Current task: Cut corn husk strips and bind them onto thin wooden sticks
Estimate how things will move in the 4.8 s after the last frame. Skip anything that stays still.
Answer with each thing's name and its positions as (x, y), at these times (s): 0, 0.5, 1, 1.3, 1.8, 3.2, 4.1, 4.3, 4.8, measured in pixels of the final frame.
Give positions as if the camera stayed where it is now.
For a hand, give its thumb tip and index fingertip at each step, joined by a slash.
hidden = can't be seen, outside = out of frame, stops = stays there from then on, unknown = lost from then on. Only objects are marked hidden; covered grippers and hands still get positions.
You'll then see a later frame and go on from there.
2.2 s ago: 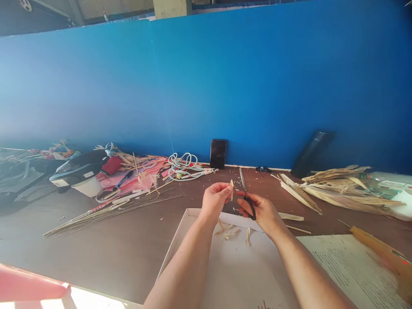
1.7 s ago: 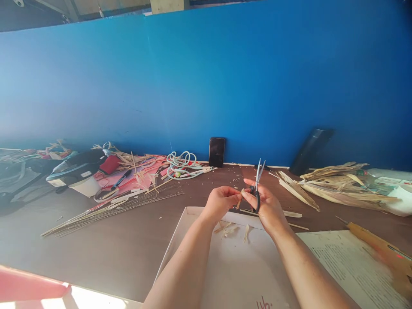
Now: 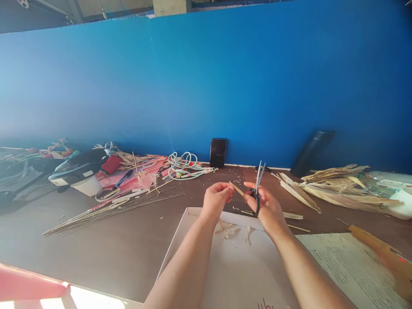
black-handled scissors: (256, 190) (247, 195) (239, 201) (240, 201) (239, 201) (249, 193) (259, 189) stops
small corn husk piece: (238, 190) (234, 191) (230, 195) (229, 193) (230, 193) (238, 198) (240, 233) (234, 234) (234, 235)
left hand: (235, 186)/(234, 188) (233, 184)/(232, 186) (231, 186)/(230, 189) (231, 185)/(229, 190) (231, 186)/(230, 191) (237, 190)/(235, 194) (233, 224)/(235, 229) (229, 227)/(232, 226) (245, 241)/(244, 239)
right hand: (245, 195)/(245, 183) (237, 201)/(235, 188) (235, 207)/(228, 199) (235, 208)/(229, 199) (235, 209)/(229, 201) (240, 201)/(238, 189) (249, 194)/(246, 186) stops

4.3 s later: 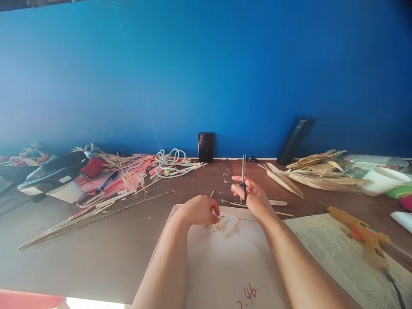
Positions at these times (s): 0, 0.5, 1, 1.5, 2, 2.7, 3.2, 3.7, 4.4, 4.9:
black-handled scissors: (243, 180) (244, 180) (243, 180) (246, 179) (245, 179) (246, 179) (242, 180) (227, 190) (224, 196) (223, 196)
small corn husk piece: (236, 225) (235, 225) (227, 229) (229, 186) (231, 188) (232, 188) (231, 186) (215, 177) stops
left hand: (216, 219)/(219, 218) (233, 232)/(232, 229) (225, 227)/(228, 228) (228, 194)/(226, 195) (231, 196)/(228, 197) (234, 196)/(232, 195) (231, 189)/(228, 192) (216, 178)/(216, 180) stops
right hand: (233, 186)/(232, 178) (233, 184)/(234, 178) (232, 185)/(233, 179) (236, 183)/(236, 174) (234, 184)/(234, 174) (234, 184)/(236, 173) (231, 186)/(232, 175) (220, 196)/(217, 189) (217, 201)/(213, 195) (218, 203)/(214, 194)

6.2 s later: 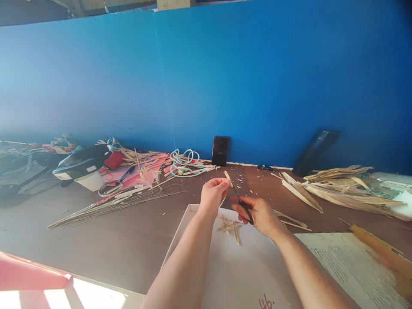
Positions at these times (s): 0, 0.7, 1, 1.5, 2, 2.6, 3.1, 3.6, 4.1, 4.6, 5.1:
black-handled scissors: (239, 201) (241, 200) (241, 200) (240, 199) (241, 199) (251, 191) (251, 191) (248, 192) (245, 194) (242, 197) (241, 199)
right hand: (233, 208)/(229, 199) (235, 204)/(229, 199) (235, 204)/(230, 198) (235, 203)/(229, 198) (235, 202)/(230, 199) (243, 193)/(240, 188) (242, 193)/(239, 188) (240, 195)/(237, 189) (238, 199)/(234, 191) (236, 202)/(232, 195) (235, 204)/(230, 198)

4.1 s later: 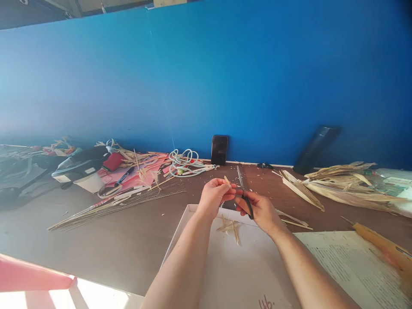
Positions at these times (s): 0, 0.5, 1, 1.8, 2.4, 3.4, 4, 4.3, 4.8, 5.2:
black-handled scissors: (244, 193) (241, 196) (240, 198) (240, 199) (240, 199) (240, 199) (240, 199) (240, 199) (242, 196) (252, 189)
right hand: (237, 198)/(234, 191) (235, 202)/(231, 195) (234, 203)/(229, 198) (234, 204)/(230, 202) (234, 204)/(230, 199) (234, 204)/(231, 204) (233, 204)/(229, 199) (233, 204)/(229, 199) (235, 200)/(232, 195) (244, 191)/(241, 186)

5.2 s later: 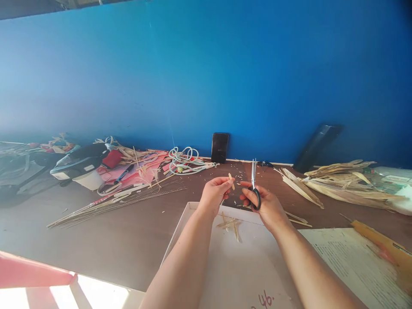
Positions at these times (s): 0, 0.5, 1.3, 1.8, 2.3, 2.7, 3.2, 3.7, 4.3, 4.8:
black-handled scissors: (253, 186) (254, 187) (262, 184) (256, 185) (256, 186) (255, 187) (248, 190) (261, 184) (246, 188) (243, 187)
small corn husk piece: (232, 181) (238, 185) (245, 181) (242, 183) (239, 182) (232, 178) (233, 176) (239, 182) (247, 185) (250, 185)
left hand: (234, 180)/(234, 180) (240, 184)/(238, 186) (238, 185)/(238, 185) (244, 185)/(247, 189) (243, 184)/(242, 190) (237, 180)/(237, 181) (235, 178)/(234, 180) (240, 185)/(239, 187) (248, 189)/(245, 189) (246, 191)/(251, 192)
right hand: (244, 189)/(241, 183) (244, 191)/(242, 181) (249, 187)/(250, 176) (248, 190)/(246, 179) (249, 190)/(245, 181) (247, 189)/(242, 182) (239, 194)/(235, 189) (249, 186)/(249, 177) (244, 196)/(250, 190) (248, 198)/(249, 193)

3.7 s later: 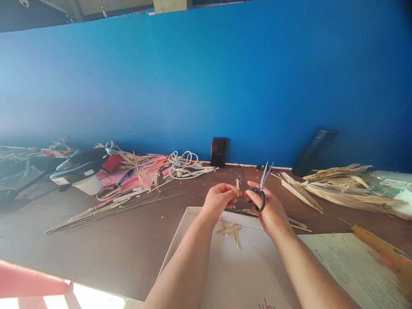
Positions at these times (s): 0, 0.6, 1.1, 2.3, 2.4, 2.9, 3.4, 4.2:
black-handled scissors: (260, 189) (249, 192) (246, 190) (245, 190) (244, 190) (220, 191) (216, 197) (220, 199)
small corn husk piece: (238, 187) (246, 190) (249, 190) (250, 193) (249, 191) (219, 182) (206, 187) (216, 182)
thin wooden stick: (295, 227) (295, 227) (295, 227) (295, 227) (295, 227) hidden hidden (273, 182)
left hand: (239, 189)/(238, 192) (246, 194)/(244, 194) (245, 196)/(250, 196) (246, 197)/(246, 199) (246, 196)/(246, 197) (216, 187)/(217, 189) (203, 192)/(205, 194) (216, 189)/(217, 190)
right hand: (248, 191)/(248, 182) (243, 201)/(249, 194) (247, 203)/(249, 198) (245, 205)/(246, 198) (243, 205)/(243, 198) (263, 205)/(262, 208) (266, 214)/(264, 216) (274, 186)/(273, 184)

